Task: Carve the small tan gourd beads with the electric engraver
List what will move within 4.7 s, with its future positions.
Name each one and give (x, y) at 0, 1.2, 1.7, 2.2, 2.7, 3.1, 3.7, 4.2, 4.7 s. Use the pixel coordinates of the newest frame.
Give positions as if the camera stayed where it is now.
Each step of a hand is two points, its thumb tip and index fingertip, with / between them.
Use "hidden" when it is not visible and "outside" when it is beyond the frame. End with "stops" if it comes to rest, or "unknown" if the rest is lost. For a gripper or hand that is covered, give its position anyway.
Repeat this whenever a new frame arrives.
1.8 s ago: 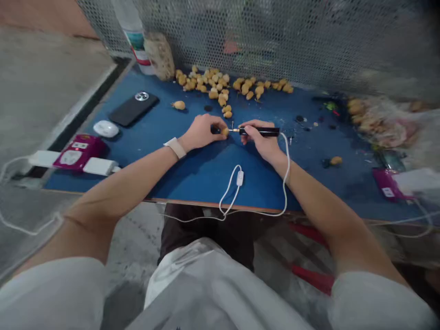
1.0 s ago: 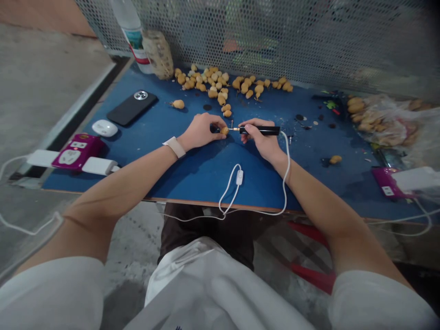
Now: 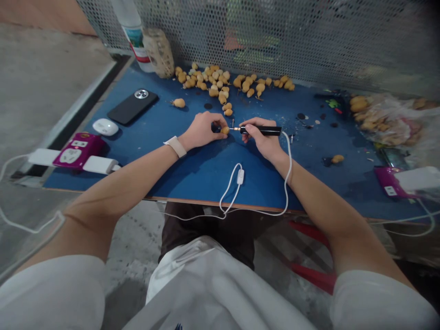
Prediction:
black electric engraver pen with white cord: (259, 130) (244, 146) (243, 146) (242, 146) (242, 146) (243, 144) (244, 145) (245, 143) (257, 129)
right hand: (242, 122)/(239, 130) (233, 141)/(227, 134) (232, 141)/(227, 134) (231, 142)/(227, 134) (231, 142)/(229, 135) (233, 140)/(230, 134) (230, 142)/(230, 135) (231, 140)/(231, 136) (244, 119)/(240, 128)

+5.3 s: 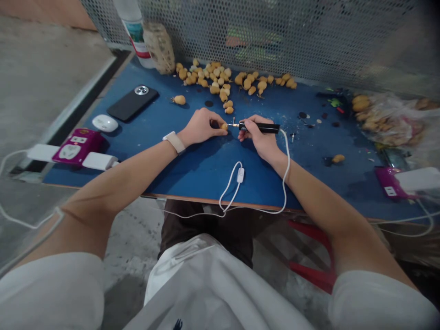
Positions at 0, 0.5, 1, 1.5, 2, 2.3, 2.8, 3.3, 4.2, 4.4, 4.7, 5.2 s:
black electric engraver pen with white cord: (258, 126) (258, 127) (259, 127) (259, 127) (259, 127) (258, 127) (258, 127) (258, 127) (258, 127) (258, 128) (258, 127) (273, 118)
right hand: (243, 118)/(241, 127) (244, 118)/(241, 128) (245, 118)/(241, 128) (245, 119)/(241, 128) (244, 119)/(240, 128) (244, 119)/(240, 128) (243, 118)/(240, 127) (243, 118)/(240, 128) (243, 117)/(240, 127) (243, 118)/(240, 128) (242, 116)/(241, 128) (262, 97)/(261, 112)

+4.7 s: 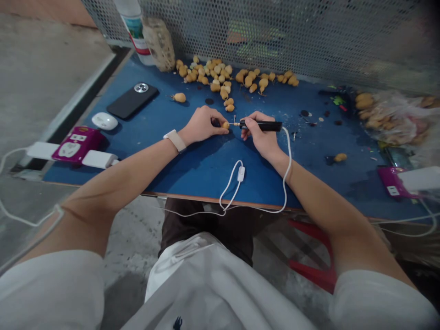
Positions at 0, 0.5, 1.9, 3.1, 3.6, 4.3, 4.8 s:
black electric engraver pen with white cord: (260, 126) (275, 116) (252, 99) stops
right hand: (243, 113)/(242, 126) (264, 95)/(263, 110) (256, 43)/(255, 97) (262, 47)/(260, 95) (259, 49)/(258, 96) (262, 49)/(259, 97) (269, 52)/(255, 100)

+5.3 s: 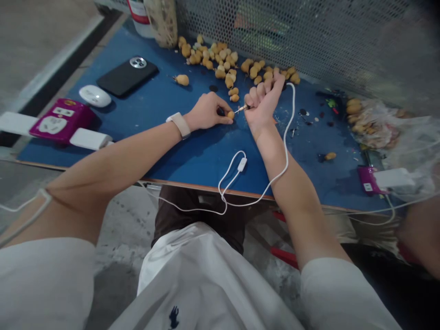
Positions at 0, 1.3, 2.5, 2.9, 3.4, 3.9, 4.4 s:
black electric engraver pen with white cord: (261, 99) (261, 98) (261, 97) (254, 111) (246, 131) (249, 129) (252, 129)
left hand: (231, 123)/(229, 117) (231, 123)/(229, 117) (232, 119)/(223, 116) (231, 116)/(220, 115) (225, 121)/(220, 115) (224, 118)/(219, 112) (224, 118)/(225, 115)
right hand: (288, 51)/(267, 96) (284, 53)/(267, 94) (277, 63)/(259, 95) (257, 95)/(242, 110) (241, 144)/(232, 128) (229, 131)/(245, 129) (234, 126)/(241, 125)

